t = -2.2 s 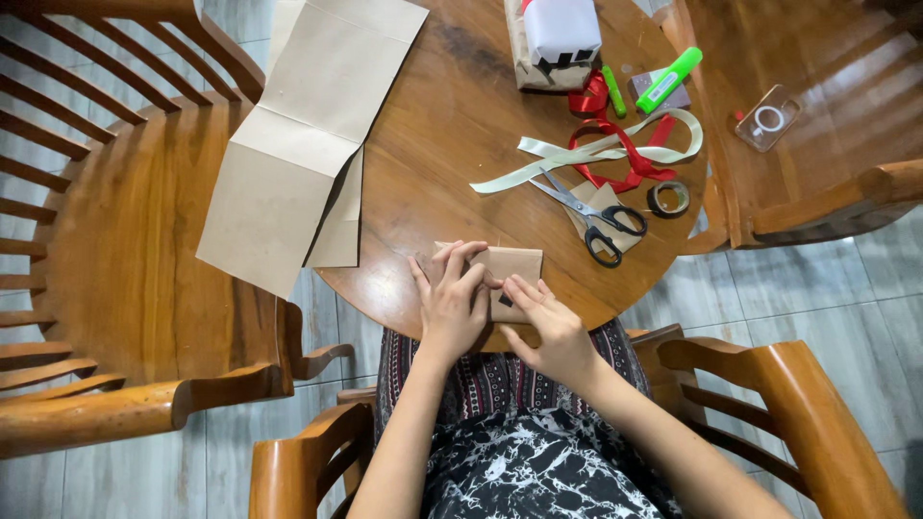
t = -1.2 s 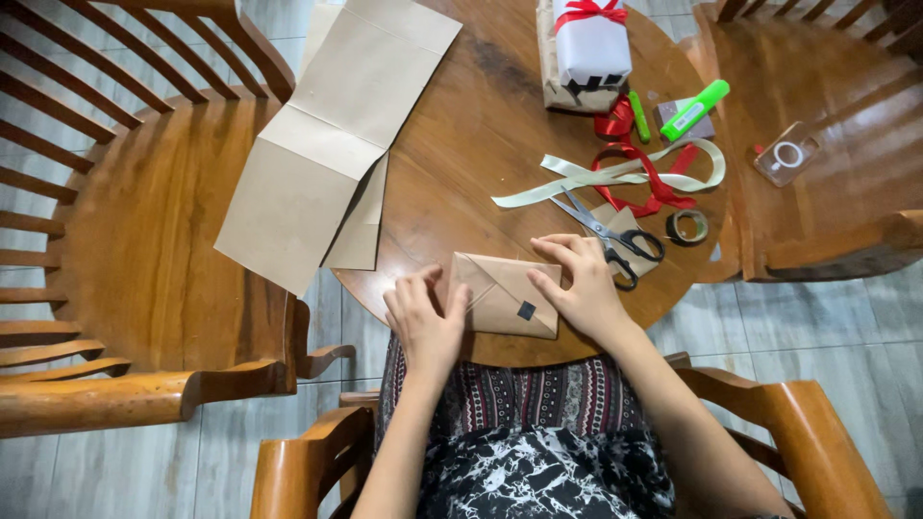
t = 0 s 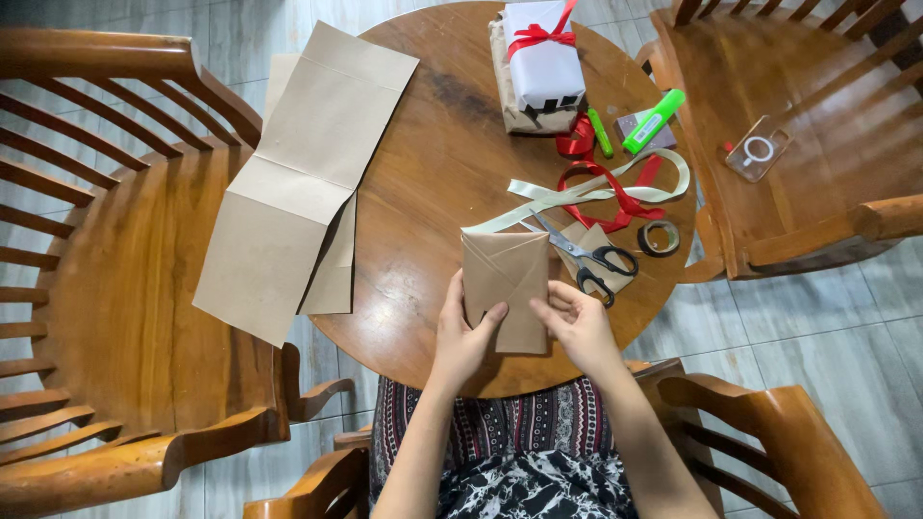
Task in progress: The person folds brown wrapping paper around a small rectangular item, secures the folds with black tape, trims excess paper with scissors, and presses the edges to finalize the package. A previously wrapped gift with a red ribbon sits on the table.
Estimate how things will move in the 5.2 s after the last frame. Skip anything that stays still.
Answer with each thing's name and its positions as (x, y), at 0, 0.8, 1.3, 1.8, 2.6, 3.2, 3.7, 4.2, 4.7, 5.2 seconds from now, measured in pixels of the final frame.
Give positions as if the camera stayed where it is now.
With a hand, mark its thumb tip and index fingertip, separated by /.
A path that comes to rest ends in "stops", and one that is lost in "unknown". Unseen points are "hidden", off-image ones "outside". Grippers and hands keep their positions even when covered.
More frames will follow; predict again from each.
small brown paper package: (505, 290) (505, 287) (510, 300) (508, 299) (509, 297) (509, 307) (502, 302) (487, 300) (504, 307) (503, 310)
left hand: (503, 305)/(479, 263) (490, 301)/(477, 264) (510, 301)/(491, 285) (496, 300)/(492, 295) (475, 303)/(490, 270) (495, 322)/(492, 296) (471, 311)/(456, 264) (487, 321)/(482, 288) (506, 310)/(487, 294) (501, 304)/(486, 303)
right hand: (536, 303)/(532, 289) (529, 296)/(529, 266) (525, 295)/(524, 281) (520, 302)/(519, 282) (540, 290)/(521, 259) (529, 324)/(521, 281) (512, 320)/(509, 276) (521, 317)/(525, 282) (516, 311)/(525, 293) (519, 309)/(525, 298)

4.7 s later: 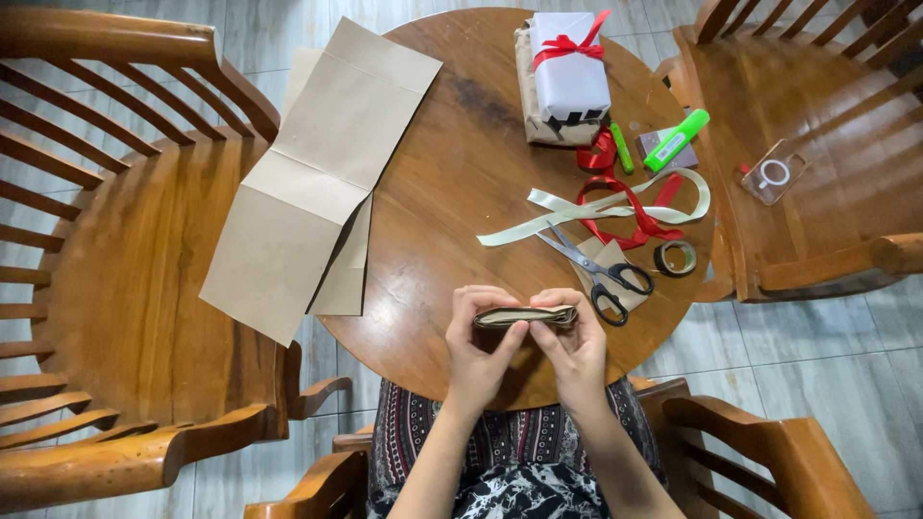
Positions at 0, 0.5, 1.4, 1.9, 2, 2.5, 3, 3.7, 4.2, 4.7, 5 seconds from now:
left hand: (526, 322)/(509, 305) (520, 316)/(506, 315) (522, 333)/(506, 302) (509, 328)/(502, 317) (506, 327)/(496, 316) (512, 326)/(501, 322) (517, 330)/(497, 349) (498, 332)/(488, 300) (510, 336)/(506, 324) (508, 331)/(504, 314) (499, 317)/(488, 287)
right hand: (535, 324)/(544, 305) (538, 322)/(544, 311) (532, 319)/(537, 310) (540, 329)/(548, 314) (547, 326)/(559, 310) (539, 319)/(546, 317) (536, 326)/(545, 335) (545, 317)/(551, 307) (524, 334)/(525, 318) (541, 329)/(537, 306) (553, 315)/(570, 295)

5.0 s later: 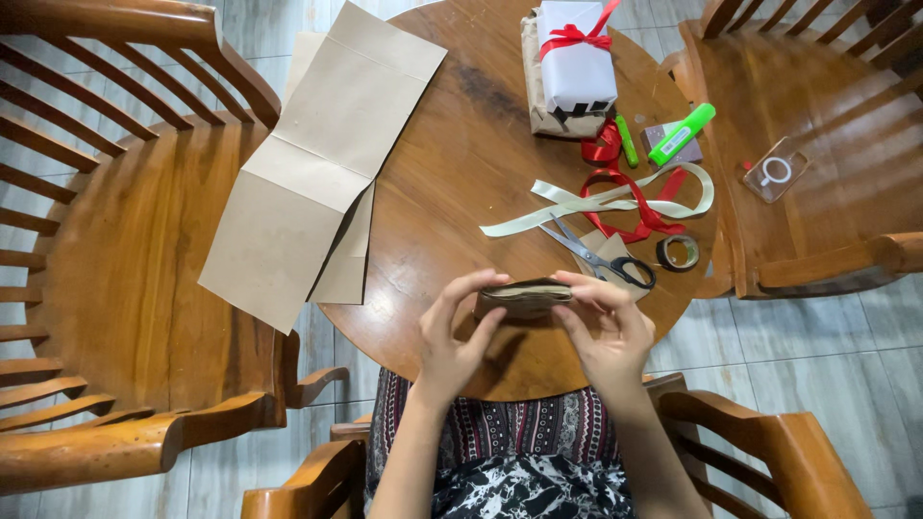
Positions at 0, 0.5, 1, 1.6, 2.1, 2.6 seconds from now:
small brown paper package: (525, 298) (522, 312) (514, 317) (514, 316) (518, 325) (522, 322)
left hand: (504, 309)/(495, 278) (503, 328)/(499, 313) (509, 328)/(501, 315) (512, 322)/(503, 318) (506, 320)/(477, 299) (518, 324)/(488, 298)
right hand: (558, 308)/(576, 288) (525, 322)/(531, 308) (517, 320)/(527, 316) (520, 321)/(526, 321) (527, 322)/(537, 320) (543, 324)/(548, 318)

